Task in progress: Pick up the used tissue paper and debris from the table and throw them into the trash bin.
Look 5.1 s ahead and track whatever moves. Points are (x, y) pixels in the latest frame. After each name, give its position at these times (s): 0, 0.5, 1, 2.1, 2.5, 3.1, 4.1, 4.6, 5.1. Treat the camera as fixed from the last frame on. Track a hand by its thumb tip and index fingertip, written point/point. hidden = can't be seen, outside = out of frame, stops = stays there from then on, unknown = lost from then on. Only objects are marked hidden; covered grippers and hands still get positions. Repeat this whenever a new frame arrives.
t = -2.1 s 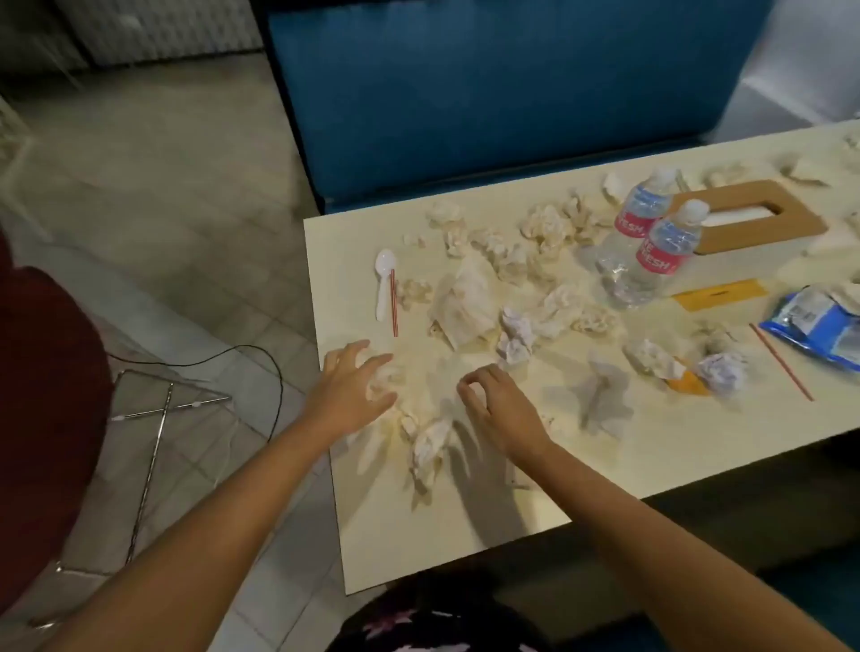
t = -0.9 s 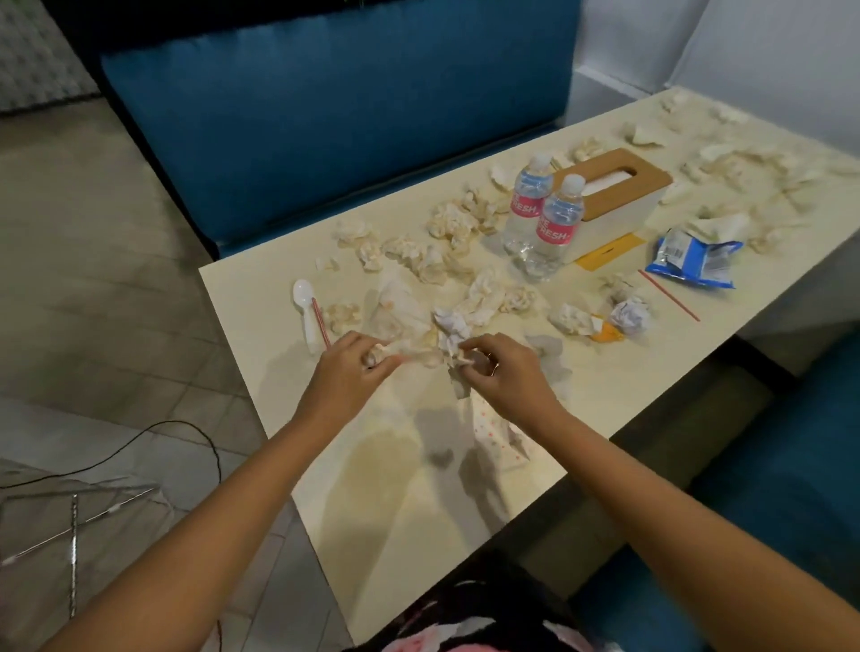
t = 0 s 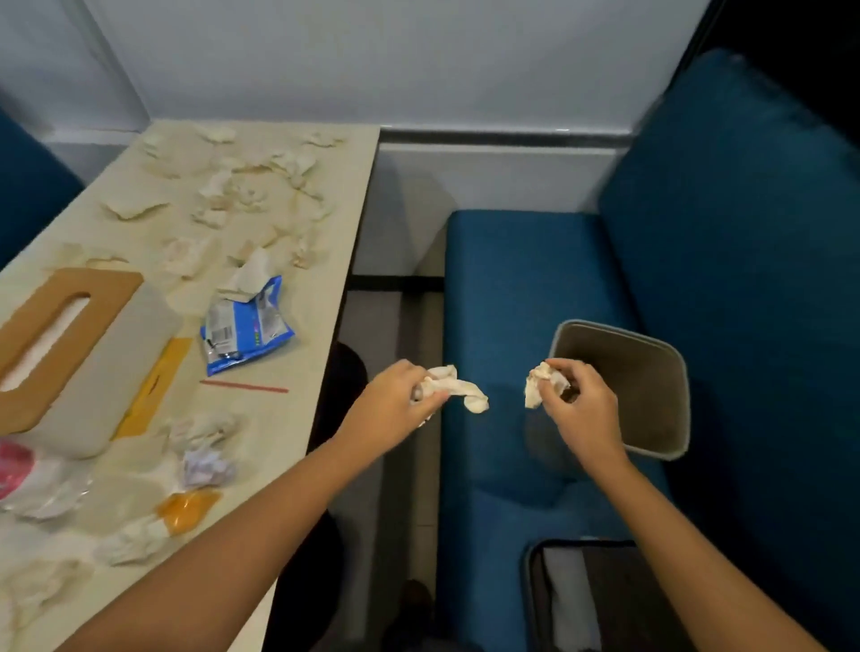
twisted white tissue: (451, 387) (595, 368) (575, 402) hidden hidden hidden hidden hidden hidden
dotted paper napkin: outside outside outside outside outside outside (434, 395) (587, 362) (583, 407)
greyish white tissue: outside outside outside outside outside outside (571, 361) hidden hidden
left hand: (448, 389)/(432, 388) (594, 366)/(576, 359) (560, 363)/(544, 349) outside outside outside (439, 387)/(435, 371) (597, 356)/(590, 342) (564, 343)/(553, 332)
right hand: (540, 380)/(542, 363) (650, 406)/(661, 399) (614, 376)/(612, 367) (138, 630)/(121, 614) outside/(78, 640) outside/(124, 642) (585, 367)/(581, 357) (640, 418)/(650, 401) (611, 372)/(609, 356)

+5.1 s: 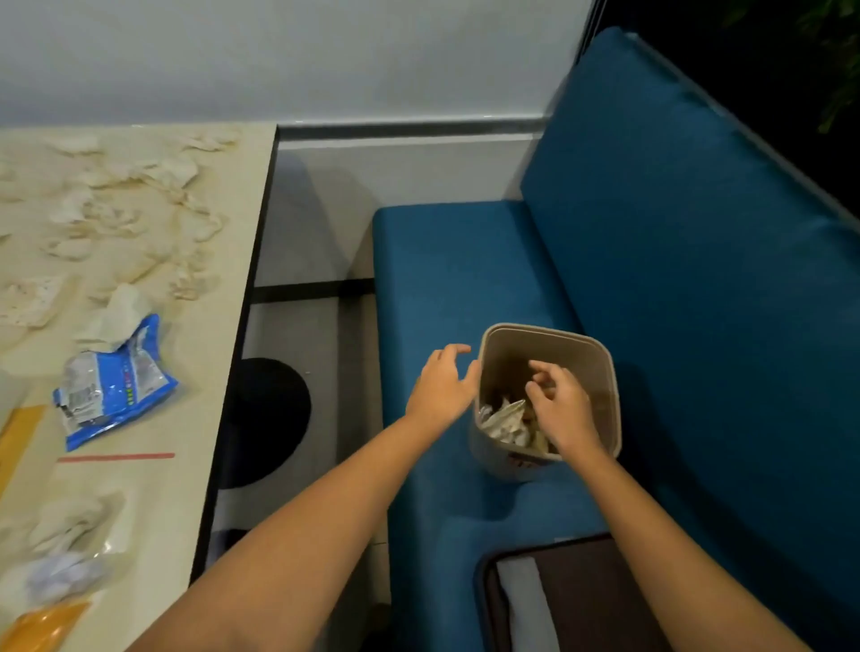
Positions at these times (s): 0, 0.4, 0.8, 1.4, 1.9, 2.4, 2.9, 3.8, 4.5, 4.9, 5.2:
small white tissue wad: outside outside outside outside outside outside (294, 445) (506, 416) hidden hidden hidden
orange wrapper: (40, 629) (40, 629) (40, 629) (40, 629) (53, 630) (66, 631) (408, 392) hidden hidden hidden hidden
bluish white paper ball: (63, 575) (63, 575) (63, 575) (63, 575) (63, 575) (63, 575) (63, 575) (63, 575) (63, 575) (75, 561) (67, 585)
left hand: (477, 358)/(468, 346) (297, 408)/(300, 394) outside/(7, 576) outside outside outside (301, 461)/(289, 423) (510, 374)/(490, 343) (201, 452)/(197, 432) (90, 550)/(44, 552) (81, 582)/(48, 569)
right hand: (531, 382)/(527, 364) (359, 387)/(354, 369) (139, 519)/(131, 492) outside outside/(3, 639) (14, 642)/(29, 622) (403, 379)/(411, 377) (577, 384)/(576, 375) (332, 368)/(326, 361) (178, 416)/(167, 408) (69, 480)/(58, 454)

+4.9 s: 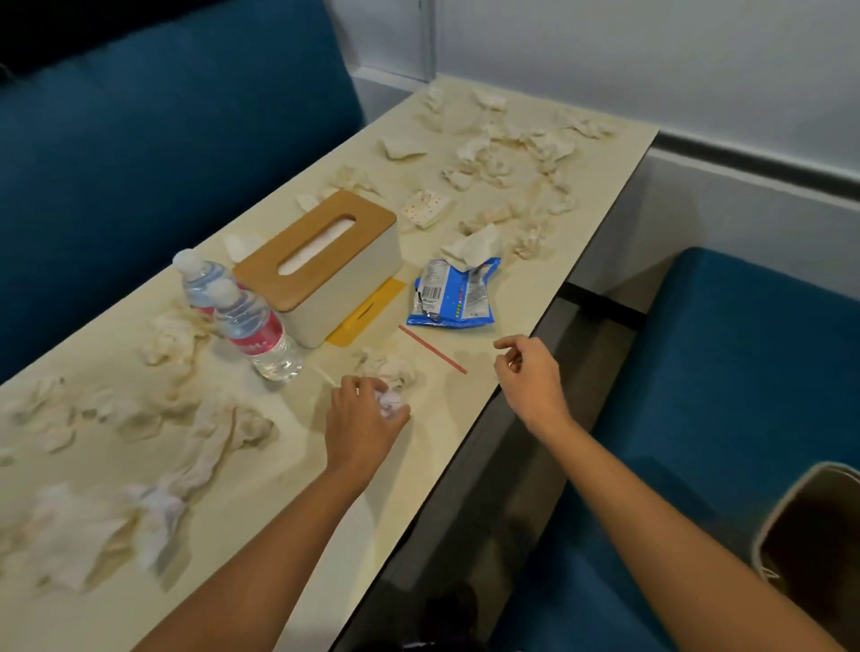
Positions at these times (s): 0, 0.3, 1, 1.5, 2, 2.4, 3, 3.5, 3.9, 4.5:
bluish white paper ball: (390, 402) (378, 413) (377, 384) (663, 448) outside (794, 558) hidden hidden hidden hidden
crumpled beige tissue: (386, 368) (386, 368) (450, 355) (793, 513) hidden hidden hidden hidden hidden hidden
red straw: (433, 350) (433, 350) (433, 350) (433, 350) (433, 350) (433, 350) (433, 350) (434, 369) (438, 372) (394, 346)
blue snack packet: (453, 294) (453, 294) (453, 294) (453, 294) (453, 294) (453, 294) (453, 294) (453, 294) (453, 294) (441, 310)
left hand: (403, 403)/(380, 384) (388, 419)/(376, 396) (393, 385)/(381, 363) (684, 468)/(685, 444) outside (744, 458)/(745, 435) (464, 352)/(461, 338) (439, 355)/(437, 346) (431, 363)/(427, 363) (386, 349)/(388, 347)
right hand: (500, 352)/(493, 340) (420, 350)/(420, 328) (439, 365)/(438, 333) (768, 509)/(804, 487) outside (816, 516)/(848, 500) (579, 353)/(588, 332) (521, 344)/(528, 322) (488, 308)/(499, 300) (457, 323)/(466, 332)

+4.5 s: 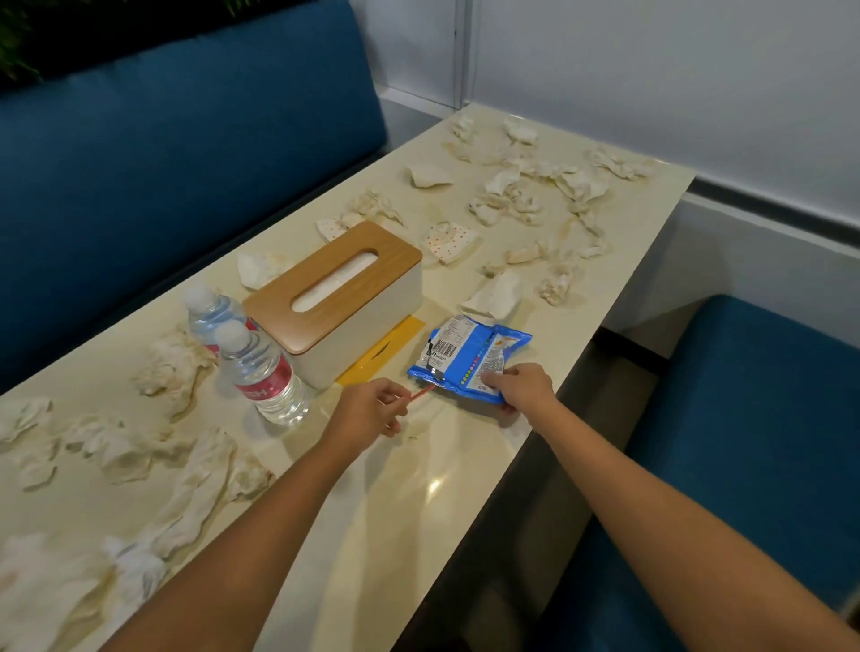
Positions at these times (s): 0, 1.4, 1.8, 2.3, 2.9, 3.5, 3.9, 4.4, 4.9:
red straw: (414, 395) outside hidden hidden hidden hidden hidden hidden hidden
blue snack packet: (466, 358) outside outside stops
crumpled bright white paper: (134, 571) (134, 571) (134, 571) (134, 571) (134, 571) (146, 599) (95, 597) (51, 617) (187, 539)
long cream tissue: (196, 491) (196, 491) (196, 491) (196, 491) (196, 491) (196, 491) (196, 491) (184, 520) (324, 475)
left hand: (406, 399)/(408, 396) outside outside (699, 526)/(712, 511) (338, 489)/(354, 466) (151, 594)/(159, 543) (80, 607)/(114, 555) (46, 616)/(81, 573) (190, 537)/(215, 496)
right hand: (483, 373)/(493, 386) outside outside (779, 564)/(769, 550) (407, 481)/(402, 473) (220, 507)/(218, 499) (151, 505)/(186, 435) (174, 528)/(175, 523) (309, 482)/(307, 472)

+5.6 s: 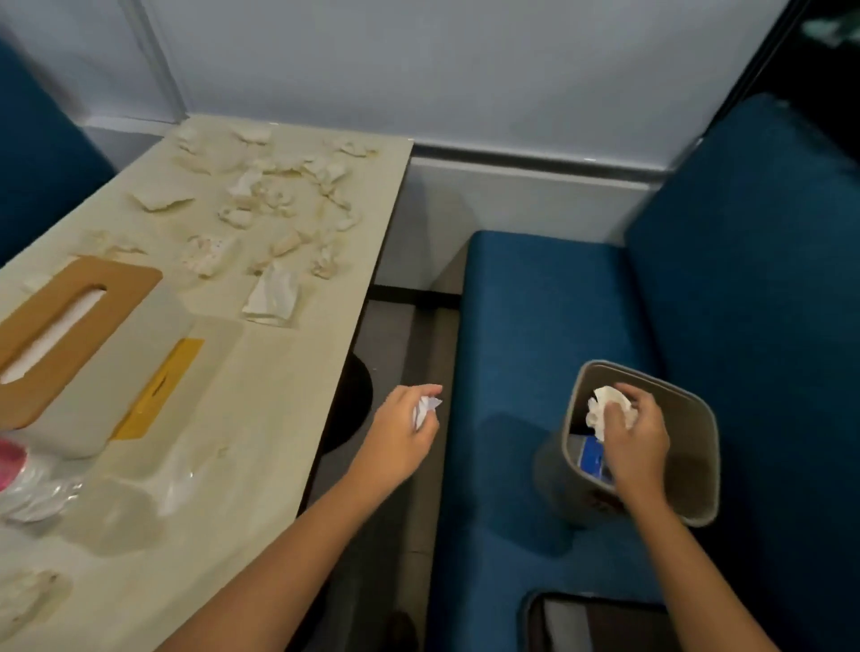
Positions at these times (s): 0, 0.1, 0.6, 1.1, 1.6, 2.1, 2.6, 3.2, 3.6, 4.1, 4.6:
crumpled bright white paper: (426, 410) (468, 403) (629, 409) (591, 448) hidden hidden hidden hidden hidden hidden hidden
long cream tissue: (609, 410) (638, 418) (640, 481) hidden hidden hidden hidden hidden hidden hidden hidden
large stained napkin: outside outside outside outside outside outside outside outside (75, 605) (402, 430) (589, 400)
stained tissue ball: (27, 598) (27, 598) (27, 598) (27, 598) (27, 598) (27, 598) (12, 627) (88, 573) (260, 460) (581, 403) hidden
left hand: (433, 406)/(441, 381) (474, 399)/(483, 376) (646, 409)/(636, 381) (532, 398)/(537, 382) (261, 449)/(272, 425) outside outside outside (55, 591)/(63, 566) (403, 410)/(408, 395) (579, 389)/(589, 380)
right hand: (610, 399)/(611, 388) (639, 407)/(640, 403) (684, 453)/(689, 446) (591, 413)/(588, 401) (331, 424)/(321, 413) (55, 569)/(41, 548) outside (82, 589)/(72, 579) (241, 470)/(235, 453) (574, 409)/(573, 393) (650, 445)/(665, 433)

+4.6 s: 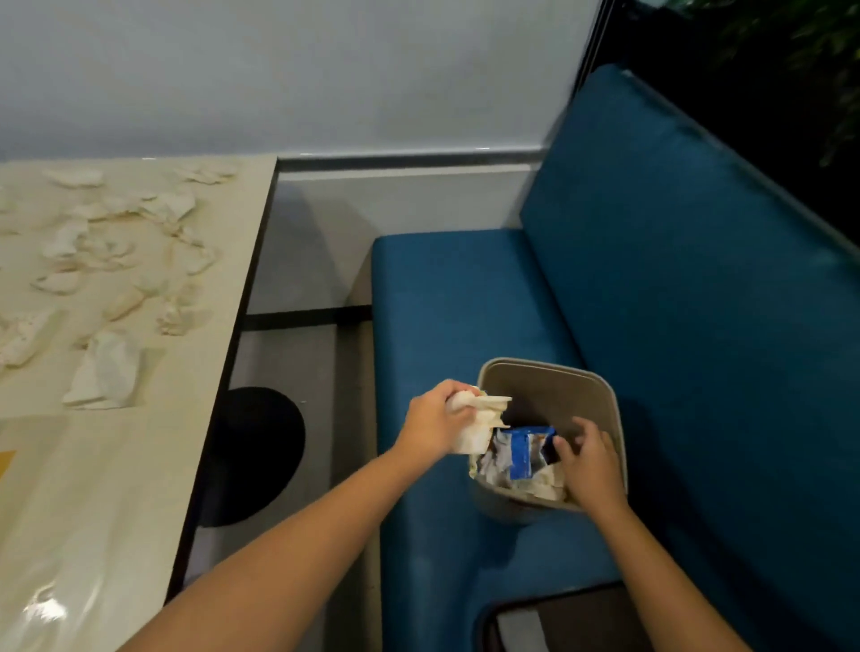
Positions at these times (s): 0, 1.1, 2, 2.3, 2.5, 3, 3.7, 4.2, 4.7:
large stained napkin: (477, 419) (504, 500) hidden hidden hidden hidden hidden hidden hidden
left hand: (467, 408)/(477, 395) (275, 494)/(280, 469) outside unknown
right hand: (556, 443)/(569, 425) (322, 459)/(321, 440) outside outside outside unknown

